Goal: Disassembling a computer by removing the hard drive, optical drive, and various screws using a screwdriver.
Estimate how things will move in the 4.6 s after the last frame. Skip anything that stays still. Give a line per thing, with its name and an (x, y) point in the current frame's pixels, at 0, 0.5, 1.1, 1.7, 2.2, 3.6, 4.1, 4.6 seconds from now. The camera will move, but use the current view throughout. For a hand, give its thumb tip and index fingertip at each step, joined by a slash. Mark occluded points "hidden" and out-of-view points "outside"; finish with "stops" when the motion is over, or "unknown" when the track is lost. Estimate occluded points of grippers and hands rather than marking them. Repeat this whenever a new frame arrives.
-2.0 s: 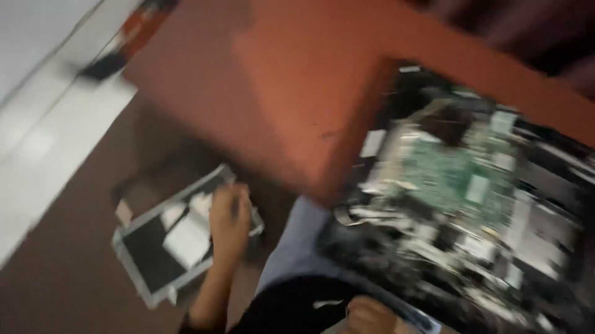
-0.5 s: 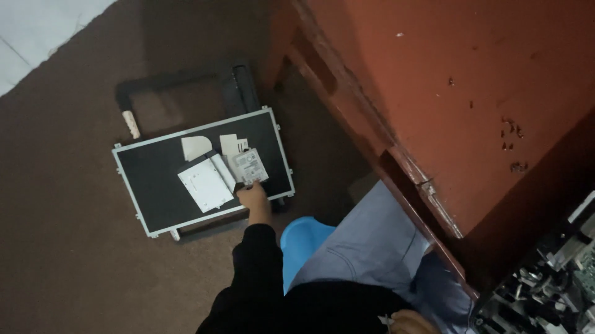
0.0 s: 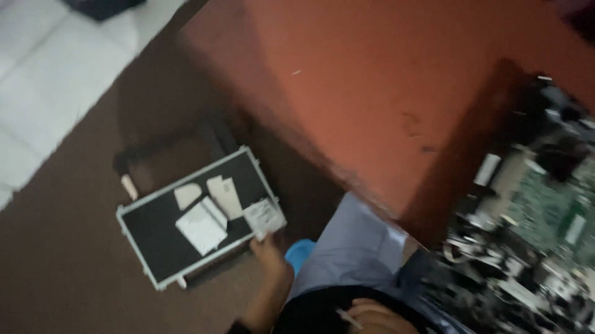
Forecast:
silver hard drive: (264, 217) (402, 227) outside outside (585, 218) outside outside outside
left hand: (266, 232)/(260, 232) (413, 264)/(401, 229) outside outside outside outside outside outside
right hand: (362, 329)/(350, 328) outside outside outside outside outside outside outside

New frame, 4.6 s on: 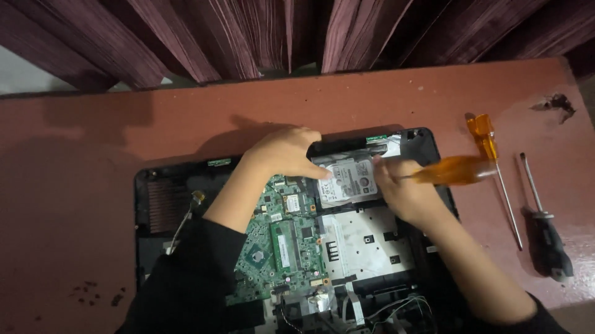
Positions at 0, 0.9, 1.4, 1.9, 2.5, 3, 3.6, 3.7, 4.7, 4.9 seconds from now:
silver hard drive: (349, 182) (344, 183) (343, 182) (341, 183) (329, 248) stops
open black computer chassis: (297, 252) (297, 252) (297, 252) (297, 252) (317, 226) (326, 203) (272, 223) (273, 227) (265, 206) (248, 229)
long orange-handled screwdriver: (432, 173) (435, 178) (508, 168) (401, 128) (473, 193) (477, 239) (485, 320) outside (422, 273) (320, 287)
left hand: (329, 180)/(316, 145) (335, 175)/(318, 142) (328, 190)/(321, 142) (318, 190)/(321, 143) outside (209, 301)/(213, 279) outside outside outside outside
right hand: (381, 174)/(382, 188) (381, 183)/(381, 186) (409, 150)/(410, 187) (385, 167)/(383, 184) (451, 199)/(435, 216) (439, 233)/(435, 240) (386, 293)/(378, 277) (384, 303)/(376, 289) (359, 269)/(343, 270) (311, 306)/(302, 305)

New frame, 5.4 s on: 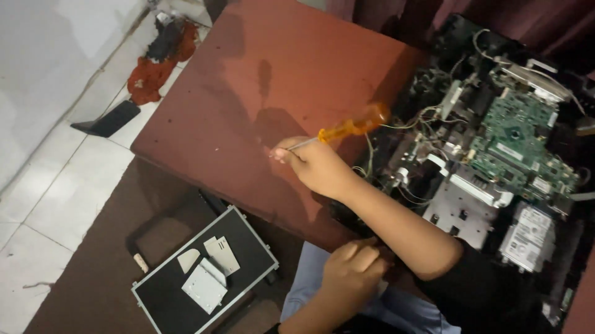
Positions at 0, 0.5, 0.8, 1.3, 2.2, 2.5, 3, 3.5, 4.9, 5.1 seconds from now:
long orange-handled screwdriver: (325, 135) (322, 127) (488, 212) outside outside (448, 318) (409, 306) (421, 313) outside outside
small dark screw: hidden (262, 145) (341, 168) (507, 308) (482, 312) (424, 300) (382, 289) (396, 298) (547, 263) (525, 254)
left hand: (386, 253)/(384, 261) (383, 258)/(389, 254) (391, 269)/(392, 257) (490, 324)/(484, 291) (495, 306)/(491, 309) (431, 291)/(432, 295) (374, 278)/(377, 278) (391, 287)/(393, 291) (499, 255)/(506, 247) (481, 259)/(512, 249)
right hand: (280, 151)/(278, 163) (274, 140)/(267, 149) (380, 182)/(361, 181) outside outside/(489, 325) outside/(446, 312) outside/(409, 302) outside/(421, 310) (579, 259)/(548, 260) (570, 255)/(541, 257)

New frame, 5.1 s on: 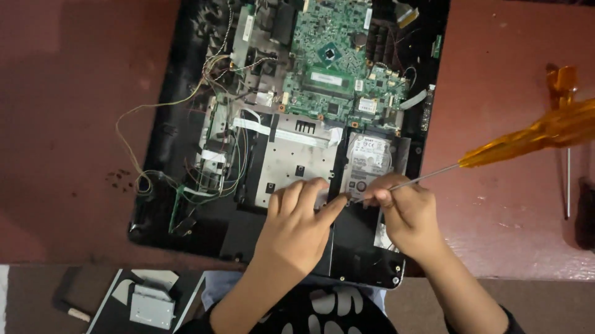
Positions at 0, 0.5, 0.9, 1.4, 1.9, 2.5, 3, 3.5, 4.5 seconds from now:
long orange-handled screwdriver: (467, 161) (458, 168) (464, 169) (488, 165) (489, 183) (484, 191) (477, 174) (448, 182) (407, 198)
small dark screw: (352, 200) (350, 201) (350, 201) (351, 207) (341, 212) (340, 213) (347, 204) (347, 204) hidden
left hand: (321, 218)/(343, 198) (323, 220)/(342, 198) (323, 221)/(342, 198) (337, 216)/(339, 202) (337, 216)/(337, 209) (339, 215)/(336, 210) (333, 217)/(341, 193) (329, 219)/(342, 200) (376, 213)/(381, 208)
right hand: (380, 193)/(367, 198) (375, 194)/(364, 200) (377, 193)/(365, 199) (387, 195)/(369, 202) (380, 200)/(363, 207) (370, 204)/(356, 206) (376, 193)/(369, 201) (362, 197)/(359, 206) (374, 207)/(373, 202)

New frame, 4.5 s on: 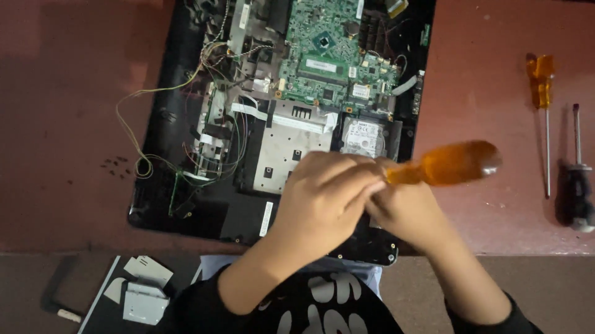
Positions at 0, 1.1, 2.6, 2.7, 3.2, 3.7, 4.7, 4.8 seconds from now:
long orange-handled screwdriver: (404, 173) (414, 212) (396, 208) (391, 209) (350, 163) (398, 203) (415, 210) (414, 199)
left hand: (378, 184)/(382, 178) (389, 208)/(390, 187) (349, 193)/(379, 201) (347, 196)/(385, 201) (349, 179)/(358, 182) (355, 184)/(380, 202) (165, 234)/(179, 212) (101, 242)/(111, 226)
right hand: (372, 188)/(371, 182) (431, 266)/(490, 212) (394, 272)/(427, 139) (401, 262)/(434, 155) (345, 205)/(394, 213) (467, 223)/(469, 187) (458, 222)/(464, 136) (450, 214)/(449, 134)

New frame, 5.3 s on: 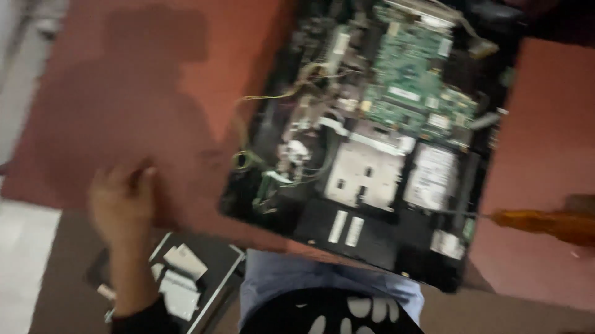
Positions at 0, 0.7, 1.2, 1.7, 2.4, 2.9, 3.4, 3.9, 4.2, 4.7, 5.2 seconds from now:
long orange-handled screwdriver: (507, 218) (514, 215) (556, 219) (550, 220) (544, 222) (563, 235) (579, 286) (578, 294) (563, 296) (590, 239) (550, 218)
small dark screw: hidden hidden (368, 221) hidden hidden hidden (411, 194) (412, 194) (414, 194) (454, 213) (440, 209)
left hand: (149, 172)/(137, 166) (132, 179)/(130, 172) (361, 225)/(364, 220) (410, 222)/(401, 226) (412, 222)/(418, 230) (402, 182)/(405, 189) (401, 183)/(400, 191) (401, 182)/(400, 192) (408, 185)/(410, 196) (391, 169)/(411, 162) (363, 161)/(390, 165)
right hand: (541, 200)/(505, 216) (512, 239)/(542, 198) (546, 196)/(587, 202) (488, 225)/(484, 200) (518, 207)/(507, 194) (462, 211)/(448, 218) (485, 230)/(455, 218) (480, 233)/(454, 220) (469, 232)/(447, 221) (506, 221)/(479, 221) (477, 207)/(456, 213)

